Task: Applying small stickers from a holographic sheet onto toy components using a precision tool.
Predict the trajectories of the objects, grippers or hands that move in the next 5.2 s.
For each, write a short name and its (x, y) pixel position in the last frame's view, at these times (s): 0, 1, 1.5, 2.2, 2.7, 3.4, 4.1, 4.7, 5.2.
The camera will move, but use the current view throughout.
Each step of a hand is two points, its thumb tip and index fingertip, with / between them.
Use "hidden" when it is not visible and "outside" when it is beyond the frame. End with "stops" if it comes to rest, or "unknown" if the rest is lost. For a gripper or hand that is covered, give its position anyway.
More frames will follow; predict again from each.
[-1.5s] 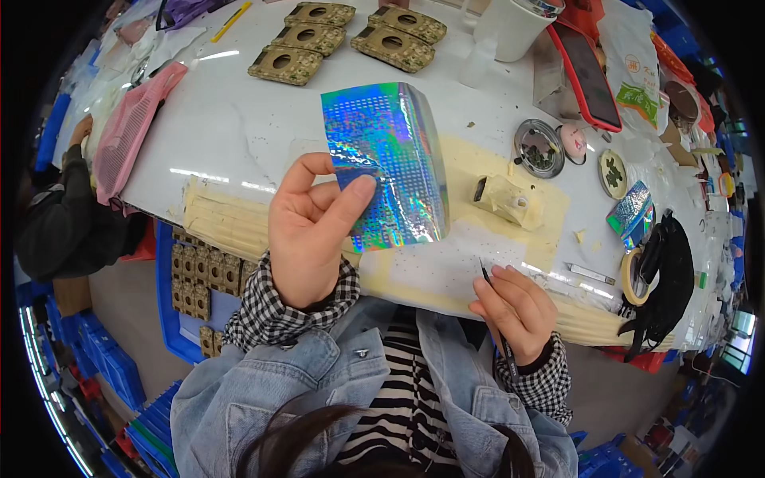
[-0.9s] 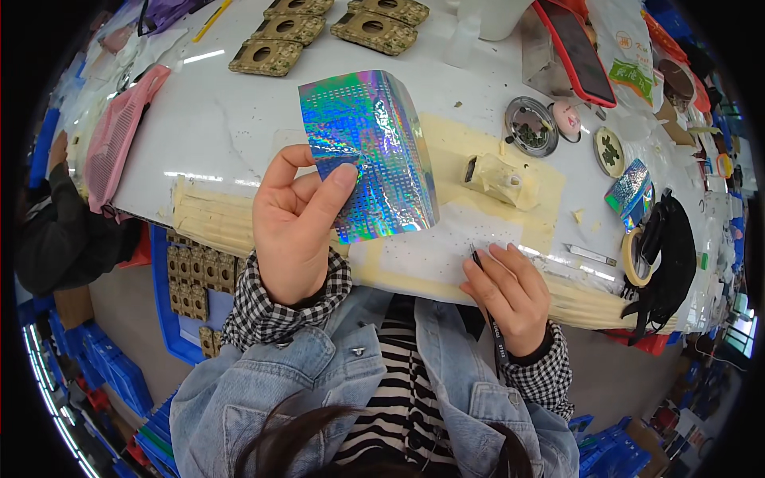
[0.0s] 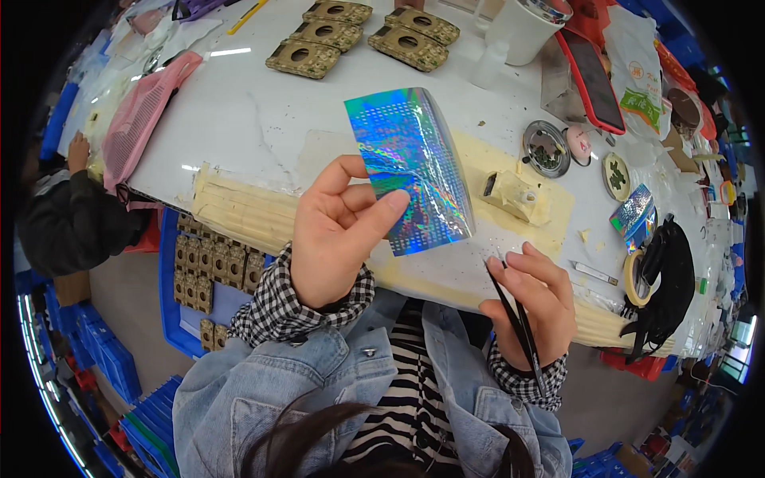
large holographic sticker sheet: (410, 170) (440, 180) (440, 182) (438, 184) (435, 188) (435, 188) (406, 165) (394, 165) (423, 184)
black tweezers: (518, 326) (493, 307) (490, 311) (491, 314) (475, 320) (478, 320) (500, 319) (500, 301) (506, 321)
left hand: (396, 196)/(392, 163) (426, 225)/(415, 190) (427, 225)/(416, 189) (426, 227)/(415, 191) (425, 227)/(413, 191) (424, 225)/(413, 189) (383, 190)/(371, 160) (369, 186)/(356, 157) (405, 210)/(395, 178)
right hand: (474, 301)/(501, 268) (450, 271)/(464, 241) (448, 275)/(466, 245) (449, 274)/(463, 244) (439, 279)/(451, 251) (441, 289)/(444, 262) (482, 287)/(488, 269) (482, 269)/(484, 257) (456, 299)/(482, 252)

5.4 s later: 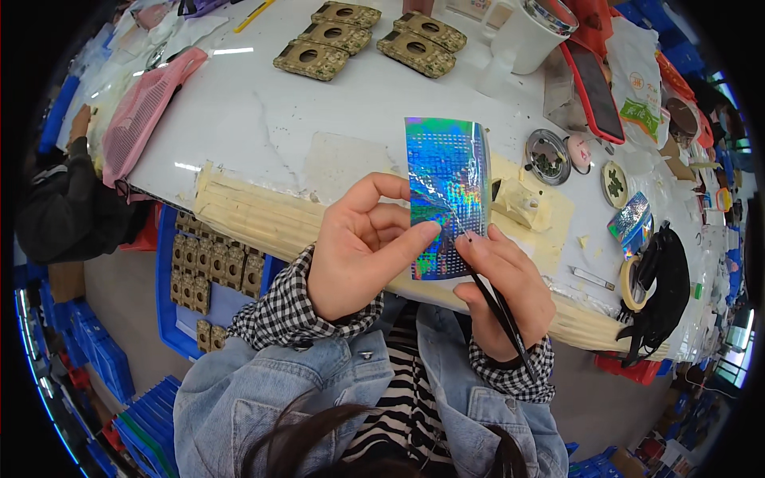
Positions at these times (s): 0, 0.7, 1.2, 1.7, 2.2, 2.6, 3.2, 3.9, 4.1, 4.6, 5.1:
large holographic sticker sheet: (446, 197) (444, 196) (450, 195) (446, 197) (447, 198) (448, 198) (449, 199) (448, 198) (449, 198) (441, 194) (417, 178)
black tweezers: (500, 313) (502, 313) (502, 317) (500, 317) (476, 322) (476, 322) (500, 325) (485, 320) (485, 321) (510, 325) (504, 307)
left hand: (426, 232)/(418, 194) (433, 239)/(424, 197) (435, 240)/(423, 199) (437, 243)/(425, 198) (431, 234)/(422, 193) (433, 234)/(423, 193) (430, 234)/(418, 194) (435, 237)/(422, 195) (437, 238)/(424, 196) (422, 225)/(408, 188) (399, 206)/(384, 172)
right hand: (447, 289)/(470, 242) (453, 284)/(473, 243) (453, 287)/(475, 245) (451, 285)/(473, 244) (440, 284)/(454, 252) (438, 291)/(449, 260) (450, 301)/(465, 267) (442, 295)/(452, 262) (441, 295)/(453, 262) (468, 298)/(482, 267) (486, 276)/(493, 254)

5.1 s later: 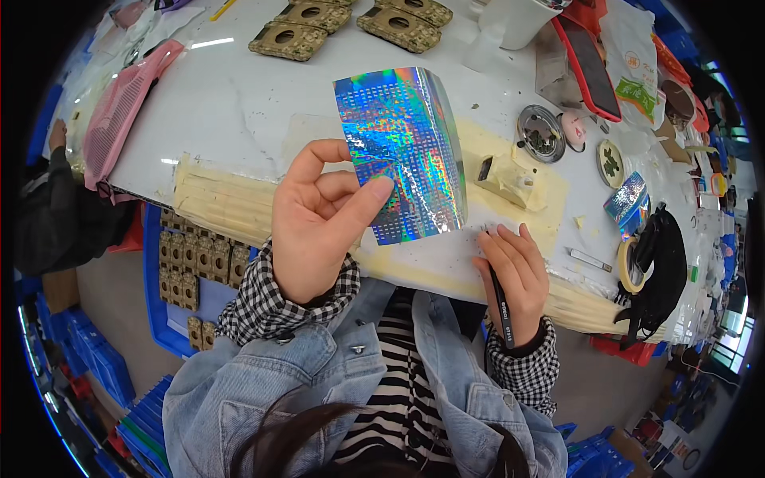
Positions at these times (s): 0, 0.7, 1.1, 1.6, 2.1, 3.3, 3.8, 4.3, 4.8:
large holographic sticker sheet: (402, 155) (401, 155) (447, 176) (444, 174) (440, 176) (443, 181) (424, 162) (410, 158) (426, 170)
black tweezers: (500, 292) (523, 296) (500, 304) (496, 298) (493, 302) (489, 315) (519, 294) (509, 291) (530, 311)
left hand: (382, 187)/(365, 151) (384, 186)/(377, 158) (416, 209)/(405, 172) (425, 215)/(409, 171) (424, 220)/(409, 175) (424, 212)/(410, 174) (396, 183)/(379, 152) (381, 180)/(365, 146) (403, 199)/(404, 168)
right hand: (480, 258)/(486, 235) (492, 261)/(506, 238) (443, 280)/(465, 236) (445, 268)/(458, 231) (442, 269)/(455, 230) (439, 281)/(454, 247) (495, 263)/(505, 240) (499, 258)/(502, 245) (490, 280)/(513, 250)

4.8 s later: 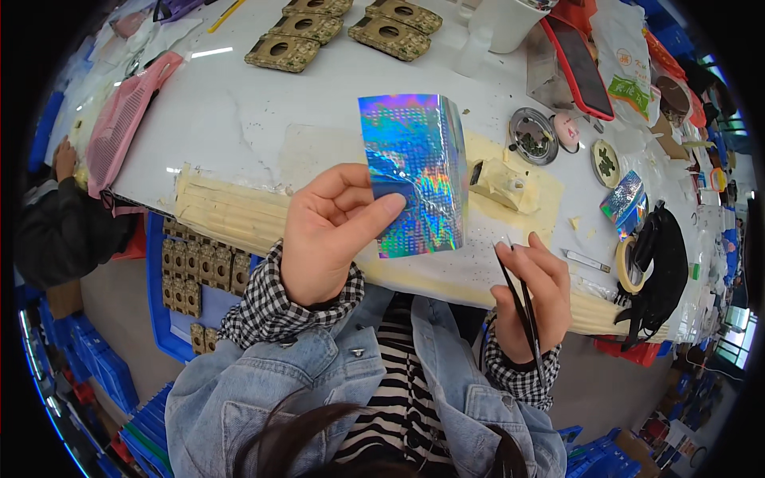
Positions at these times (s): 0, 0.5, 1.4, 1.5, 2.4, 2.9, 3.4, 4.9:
large holographic sticker sheet: (415, 176) (442, 189) (439, 190) (436, 191) (419, 178) (411, 178) hidden (433, 195)
black tweezers: (522, 313) (487, 307) (472, 316) (466, 315) (523, 308) (516, 298) (514, 291) (483, 301)
left hand: (393, 205)/(394, 175) (417, 224)/(402, 176) (420, 229)/(405, 181) (418, 228)/(403, 180) (391, 203)/(372, 163) (384, 199)/(366, 160) unknown
right hand: (483, 283)/(503, 252) (440, 275)/(451, 240) (433, 274)/(440, 246) (429, 275)/(436, 249) (495, 277)/(507, 253) (495, 266)/(502, 246) (498, 261)/(502, 250) (435, 273)/(452, 234)

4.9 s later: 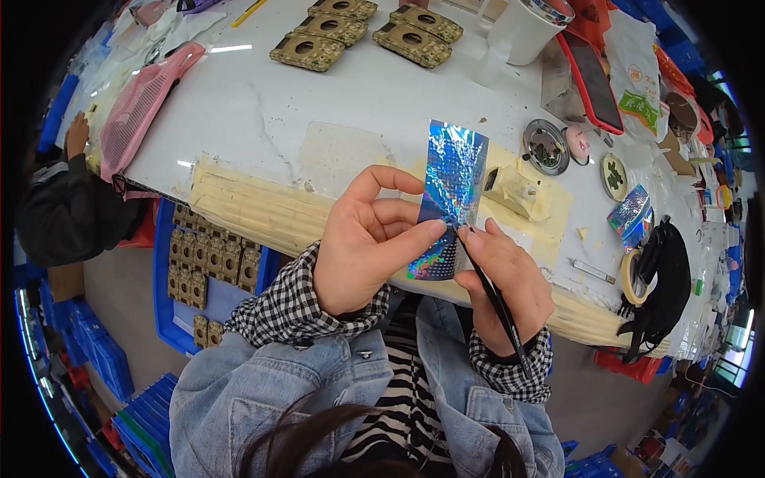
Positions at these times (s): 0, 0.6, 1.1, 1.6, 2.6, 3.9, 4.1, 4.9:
large holographic sticker sheet: (451, 197) (446, 199) (449, 199) (452, 199) (428, 181) (460, 198) (459, 199) (450, 200)
black tweezers: (495, 301) (483, 311) (476, 311) (500, 313) (510, 320) (501, 301) (500, 302) (484, 306)
right hand: (449, 272)/(468, 234) (444, 271)/(459, 237) (441, 276)/(448, 246) (458, 285)/(468, 254) (498, 292)/(498, 278) (458, 273)/(480, 237) (457, 273)/(478, 237) (449, 265)/(465, 237)

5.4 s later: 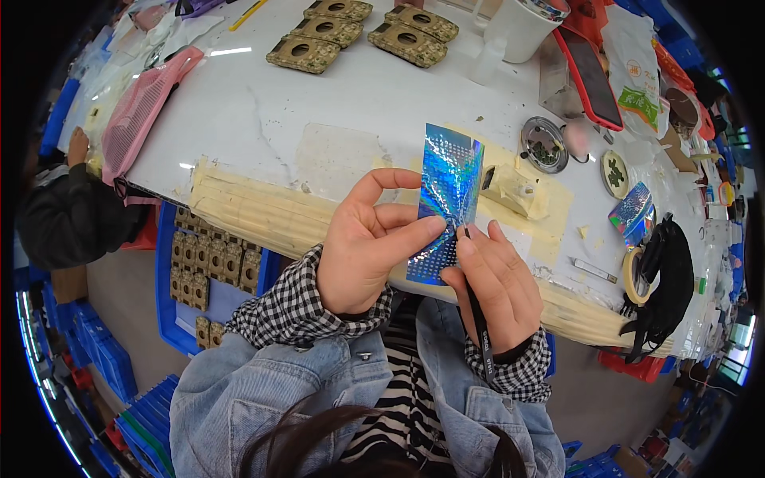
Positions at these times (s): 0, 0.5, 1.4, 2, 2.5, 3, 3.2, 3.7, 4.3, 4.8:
large holographic sticker sheet: (448, 201) (449, 203) (448, 201) (446, 204) (418, 182) (413, 186) (415, 188) (453, 208) (445, 206) (440, 210)
black tweezers: (477, 310) (475, 311) (473, 310) (501, 311) (503, 326) (504, 321) (520, 323) (499, 314) (493, 309) (489, 310)
left hand: (432, 224)/(419, 180) (432, 224)/(421, 183) (432, 224)/(420, 183) (423, 216)/(414, 177) (388, 191)/(379, 153) (384, 195)/(375, 158) (386, 199)/(377, 161) (423, 233)/(415, 187) stops
right hand: (443, 269)/(458, 238) (439, 275)/(451, 244) (436, 281)/(444, 251) (457, 291)/(469, 256) (483, 300)/(490, 280) (492, 294)/(493, 279) (502, 295)/(503, 279) (448, 287)/(472, 247) (448, 278)/(469, 242) (447, 276)/(465, 243)

